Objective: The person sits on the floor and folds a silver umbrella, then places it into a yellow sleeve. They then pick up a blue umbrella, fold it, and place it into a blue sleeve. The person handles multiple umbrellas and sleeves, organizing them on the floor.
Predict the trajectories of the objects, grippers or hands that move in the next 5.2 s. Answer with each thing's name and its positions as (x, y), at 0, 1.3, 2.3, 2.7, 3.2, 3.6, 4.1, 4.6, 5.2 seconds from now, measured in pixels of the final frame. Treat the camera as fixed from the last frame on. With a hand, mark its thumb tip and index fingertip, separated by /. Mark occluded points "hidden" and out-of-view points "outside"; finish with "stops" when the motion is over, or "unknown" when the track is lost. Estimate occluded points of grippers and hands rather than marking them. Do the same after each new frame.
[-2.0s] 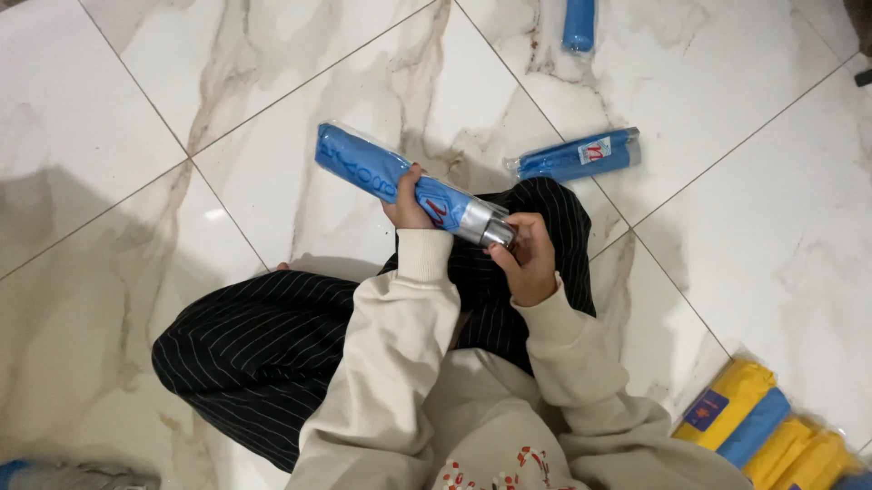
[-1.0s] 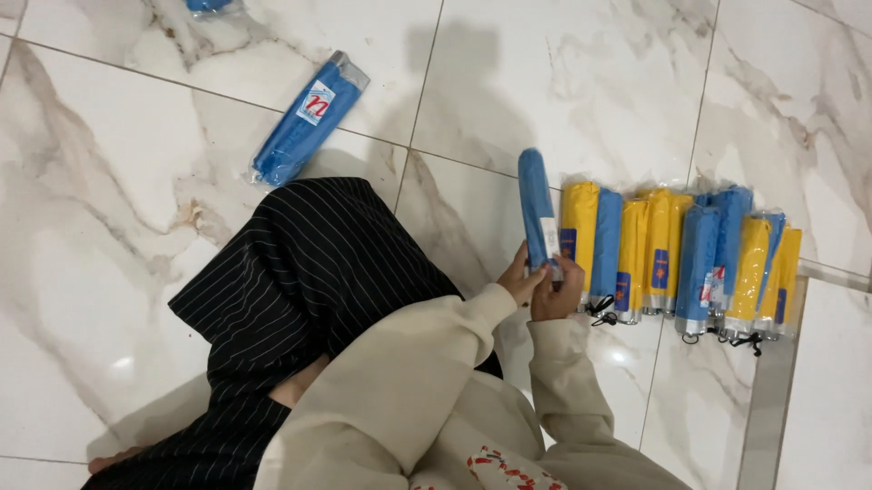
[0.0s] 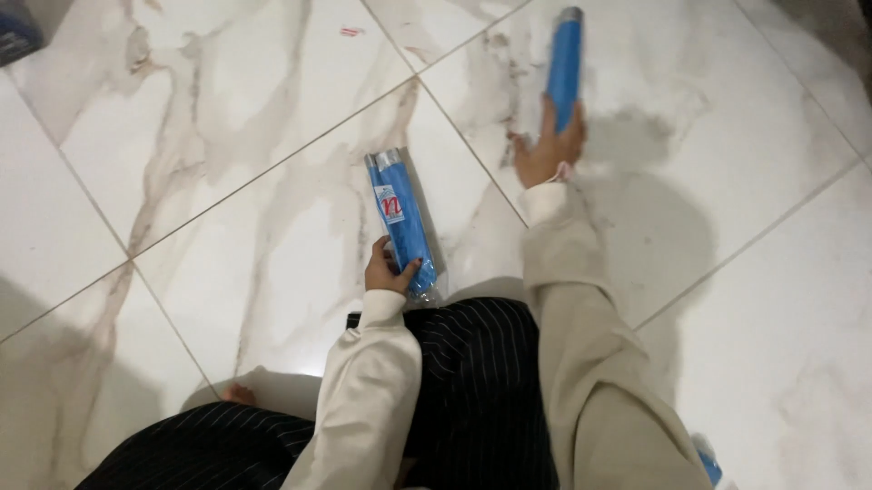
blue fabric sleeve with silver rim: (402, 222) outside (131, 427) stops
clear printed plastic wrapper: (402, 225) outside (134, 429) stops
blue sleeve in plastic wrap: (564, 68) outside (123, 385) stops
left hand: (420, 261)/(390, 239) outside outside outside outside outside outside outside outside
right hand: (518, 135)/(547, 94) (61, 479)/(27, 481) outside outside outside (146, 479)/(146, 442) outside outside outside

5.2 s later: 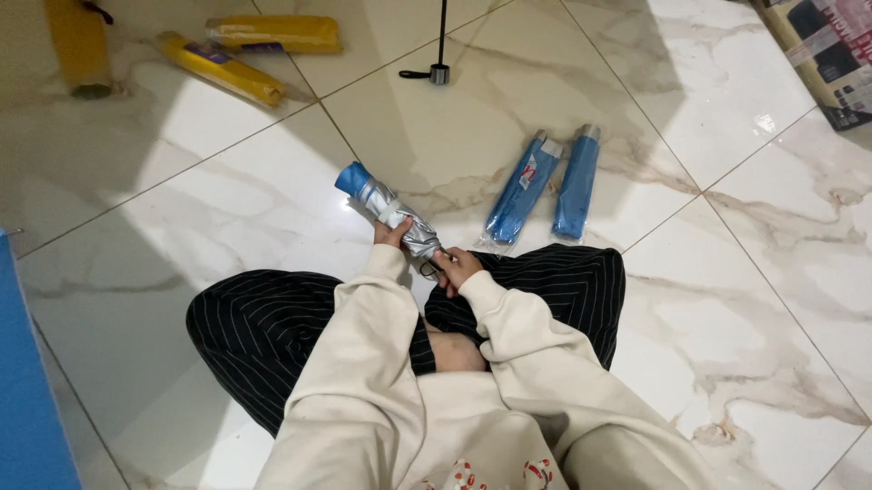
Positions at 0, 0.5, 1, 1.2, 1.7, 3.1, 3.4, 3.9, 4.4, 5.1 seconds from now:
blue fabric sleeve with silver rim: (523, 189) (519, 194) (450, 236) (450, 231) (453, 234) (351, 205) (349, 202) (392, 136) (360, 208) (333, 199)
clear printed plastic wrapper: (522, 192) (518, 194) (446, 238) (450, 236) (448, 241) (280, 232) stops
folded silver umbrella with blue tip: (391, 218) (420, 185) (420, 185) (420, 185) (420, 185) (420, 185) (420, 185) (420, 185) (420, 185) (420, 193)
left hand: (408, 215)/(392, 209) (424, 223)/(417, 213) (440, 260)/(437, 222) (443, 265)/(445, 216) (414, 261)/(436, 220) (380, 217)/(357, 205) (388, 216)/(352, 200) (358, 212)/(372, 217) (382, 216)/(388, 212) (337, 203)/(349, 205)
right hand: (435, 253)/(437, 258) (493, 225)/(526, 203) (475, 223)/(516, 187) (483, 195)/(493, 187) (495, 234)/(490, 240) (394, 277)/(408, 243) (423, 240)/(425, 225) (380, 261)/(392, 223) (368, 288)/(375, 268) (443, 227)/(448, 198)

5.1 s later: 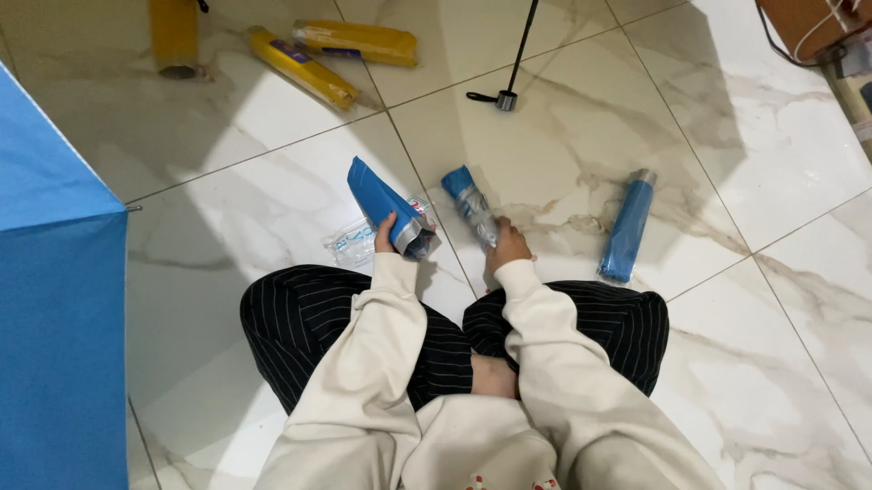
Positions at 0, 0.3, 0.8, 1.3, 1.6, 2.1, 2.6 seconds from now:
blue fabric sleeve with silver rim: (390, 207) (395, 206) (397, 206) (397, 206) (422, 188) (426, 192) (439, 192)
folded silver umbrella with blue tip: (476, 214) (475, 247) (483, 266) (464, 281) (482, 277) (483, 284) (479, 284)
left hand: (395, 212)/(404, 215) (401, 211)/(410, 216) (413, 213)/(397, 220) (427, 219)/(405, 218) (444, 231)/(400, 216) (439, 241)/(445, 231) (437, 239)/(443, 234)
right hand: (490, 250)/(499, 222) (462, 249)/(488, 215) (475, 266)/(462, 239) (441, 280)/(433, 232) (472, 255)/(463, 227) (468, 264)/(465, 237) (454, 264)/(475, 221)

